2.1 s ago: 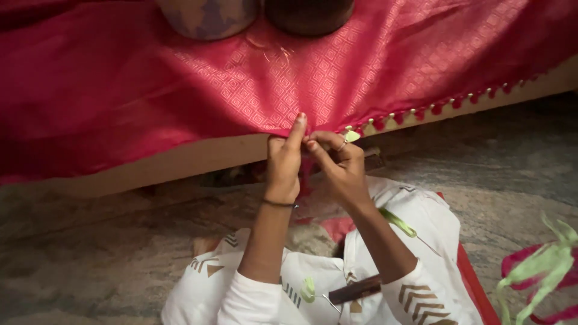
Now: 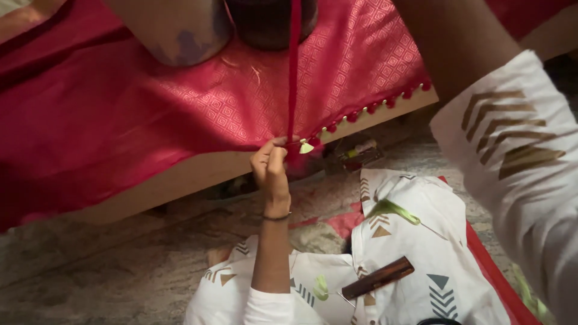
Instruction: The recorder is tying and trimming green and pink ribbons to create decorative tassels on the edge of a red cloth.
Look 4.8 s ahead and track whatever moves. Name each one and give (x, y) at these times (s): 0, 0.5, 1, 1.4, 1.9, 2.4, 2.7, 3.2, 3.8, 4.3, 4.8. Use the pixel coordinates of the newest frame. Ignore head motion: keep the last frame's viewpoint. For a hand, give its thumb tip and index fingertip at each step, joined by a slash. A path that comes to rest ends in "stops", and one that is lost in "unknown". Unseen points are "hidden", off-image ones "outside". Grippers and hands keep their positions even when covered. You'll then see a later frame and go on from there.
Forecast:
pink silk thread bundle: (294, 77) (289, 80) (285, 135) (307, 204) (292, 172) (299, 183) (309, 184) (290, 152) (294, 177) (294, 157) (291, 175)
brown comb: (377, 278) (377, 278) (377, 278) (377, 278) (377, 278) (377, 278) (377, 278) (347, 167) (322, 155) (337, 158) (356, 165)
left hand: (281, 149)/(293, 140) (290, 144)/(296, 138) (290, 146)/(274, 129) (285, 148)/(273, 150) (281, 151)/(274, 155) (282, 141)/(289, 144) (280, 139)/(286, 137) (281, 135)/(287, 135) (282, 135)/(288, 135) (283, 137)/(288, 140) (283, 141)/(291, 146)

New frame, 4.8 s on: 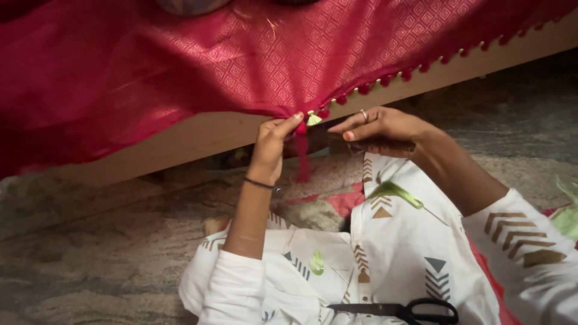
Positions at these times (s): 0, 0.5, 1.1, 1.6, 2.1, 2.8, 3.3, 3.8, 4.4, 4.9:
brown comb: (379, 146) (373, 270) stops
thin gold thread piece: (271, 26) (271, 26) (271, 26) (271, 26) (290, 24) hidden hidden hidden hidden hidden
left hand: (297, 117)/(305, 123) (302, 132)/(312, 133) (289, 119)/(292, 123) (298, 119)/(299, 117) (298, 122)/(297, 121) (295, 116)/(293, 114) (296, 114)/(292, 112) (296, 113)/(294, 111) (294, 120)/(291, 117) (295, 119)/(296, 118)
right hand: (349, 139)/(336, 133) (352, 182)/(347, 177) (304, 130)/(296, 131) (333, 93)/(328, 86) (300, 23)/(300, 24) (344, 154)/(345, 162) unknown

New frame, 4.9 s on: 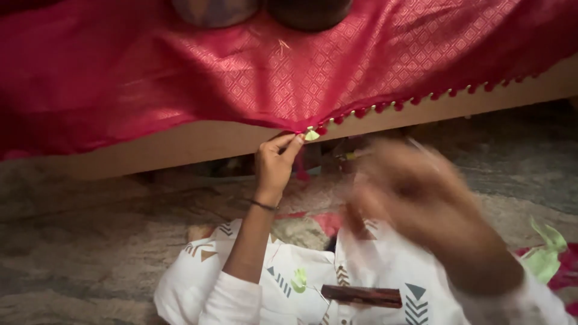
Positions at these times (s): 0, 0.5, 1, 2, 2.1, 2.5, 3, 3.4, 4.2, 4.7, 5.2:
pink silk thread bundle: (301, 162) (299, 167) (298, 158) (297, 137) (299, 137) (297, 137) (293, 137) (295, 133) (310, 159) (301, 128) (314, 160)
right hand: (343, 176)/(342, 182) (312, 131)/(308, 127) (273, 130)/(275, 123) (324, 148)/(325, 148) (327, 148)/(325, 143) (274, 131)/(279, 126) (308, 149)/(303, 137) (303, 127)/(297, 125) (310, 140)/(306, 130) (315, 144)/(308, 131) (319, 130)/(314, 129)

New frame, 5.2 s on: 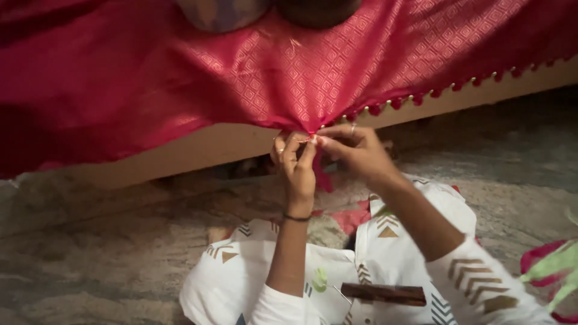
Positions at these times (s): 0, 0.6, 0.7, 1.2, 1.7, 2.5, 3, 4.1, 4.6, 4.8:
pink silk thread bundle: (319, 167) (310, 167) (311, 161) (314, 165) (325, 149) stops
thin gold thread piece: (308, 139) (315, 128) (309, 132) (316, 131) (315, 137) (315, 132) (314, 132) (312, 136) (314, 129) (315, 132)
left hand: (313, 140)/(312, 142) (308, 142)/(309, 130) (300, 138)/(301, 129) (313, 135)/(313, 131) (310, 130)/(309, 130) (304, 126)/(300, 128) (301, 128)/(295, 130) (311, 132)/(309, 130) (303, 131)/(299, 134) (302, 134)/(302, 135)
right hand: (325, 135)/(319, 134) (318, 128)/(315, 130) (320, 129)/(317, 131) (324, 134)/(324, 131) (322, 137)/(322, 129) (326, 136)/(324, 136) (328, 139)/(326, 140) (327, 132)/(326, 126) (339, 129)/(340, 127) (333, 129)/(334, 120)

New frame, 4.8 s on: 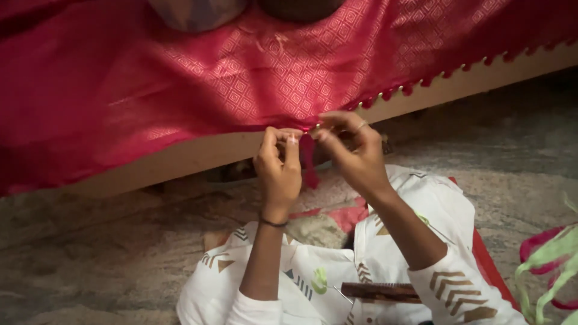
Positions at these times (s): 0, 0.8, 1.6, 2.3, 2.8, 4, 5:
pink silk thread bundle: (308, 161) (308, 161) (308, 161) (308, 161) (308, 161) (308, 161) (327, 191)
black-handled scissors: outside outside outside outside outside (410, 215) (428, 174)
left hand: (293, 135)/(293, 136) (291, 133)/(287, 137) (292, 131)/(295, 133) (284, 126)/(299, 131) (313, 130)/(301, 136) (292, 138)/(292, 140) (299, 139)/(309, 141)
right hand: (325, 130)/(325, 119) (316, 139)/(313, 129) (326, 119)/(327, 116) (324, 140)/(324, 135) outside (391, 216)/(401, 223) (427, 195)/(429, 165)

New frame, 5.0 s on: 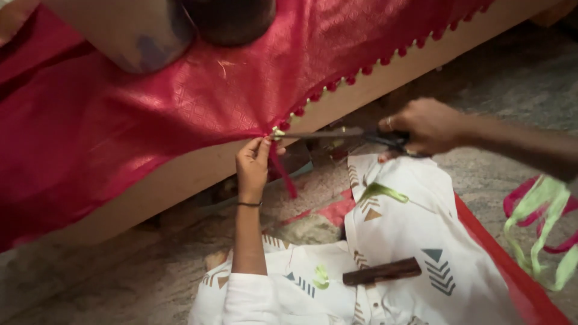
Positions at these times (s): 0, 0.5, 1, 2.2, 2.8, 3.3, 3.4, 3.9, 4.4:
pink silk thread bundle: (279, 169) (279, 174) (280, 173) (279, 183) (264, 235) (304, 291) stops
black-handled scissors: (357, 135) (347, 124) (343, 127) (409, 231) (402, 285) stops
left hand: (265, 138)/(275, 139) (270, 145)/(281, 145) (269, 147)/(279, 147) (258, 167)/(269, 163) (218, 194)/(227, 189) (241, 181)/(244, 176) (244, 178)/(247, 173) (262, 154)/(262, 145) (265, 143)/(266, 138)
right hand: (385, 162)/(385, 136) (375, 152)/(372, 121) (369, 155)/(376, 127) (430, 252)/(435, 241) (312, 279)/(309, 283) outside outside (315, 217)/(309, 207) (288, 129)/(284, 126)

